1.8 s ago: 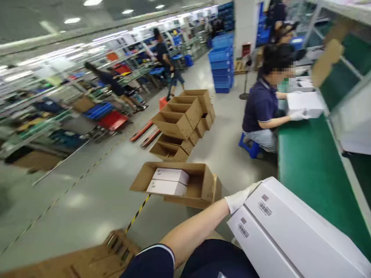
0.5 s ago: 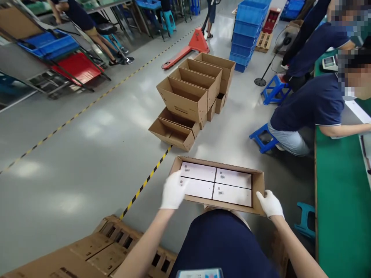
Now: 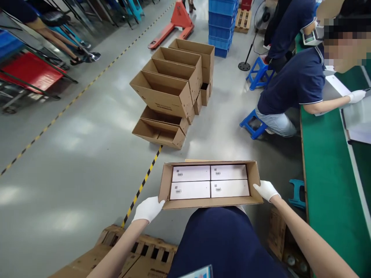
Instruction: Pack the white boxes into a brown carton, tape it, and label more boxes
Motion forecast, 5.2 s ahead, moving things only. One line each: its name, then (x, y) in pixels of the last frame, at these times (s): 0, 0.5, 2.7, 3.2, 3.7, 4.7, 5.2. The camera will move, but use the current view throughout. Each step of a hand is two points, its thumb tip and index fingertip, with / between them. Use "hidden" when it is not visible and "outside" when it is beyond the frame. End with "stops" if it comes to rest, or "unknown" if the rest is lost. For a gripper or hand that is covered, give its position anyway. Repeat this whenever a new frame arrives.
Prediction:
long brown carton: (210, 185) (209, 183) hidden (212, 179) (204, 182) (201, 181) (199, 180)
blue dispenser with yellow tape: hidden hidden hidden (250, 183) (207, 182) (149, 180) (154, 181)
left hand: (161, 201)/(157, 204) (182, 159)/(185, 166) unknown
right hand: (256, 185)/(259, 188) (235, 186)/(238, 185) unknown

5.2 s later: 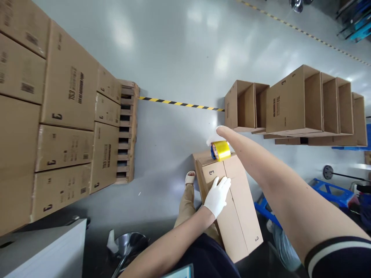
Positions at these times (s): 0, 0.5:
long brown carton: (232, 205) (238, 220)
left hand: (226, 203)/(231, 183) (227, 211)/(231, 187)

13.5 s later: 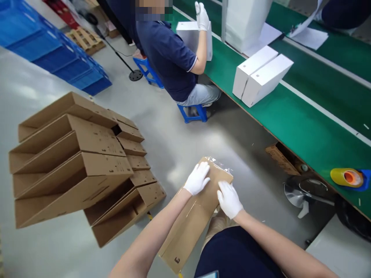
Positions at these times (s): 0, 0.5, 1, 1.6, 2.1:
long brown carton: (194, 212) (198, 207) (204, 207) (204, 206) (195, 207)
left hand: (205, 178)/(204, 166) (217, 176)/(218, 173) (214, 162)/(211, 160) (213, 159)/(212, 162) (195, 171)/(193, 169)
right hand: (218, 193)/(218, 189) (223, 182)/(223, 175) unknown

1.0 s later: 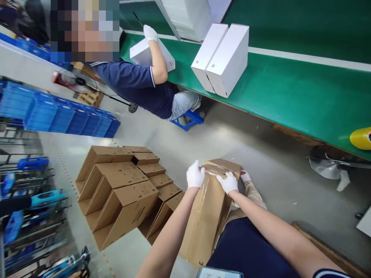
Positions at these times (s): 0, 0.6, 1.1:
left hand: (204, 170)/(203, 167) (203, 166)/(205, 169) (193, 182)/(192, 179)

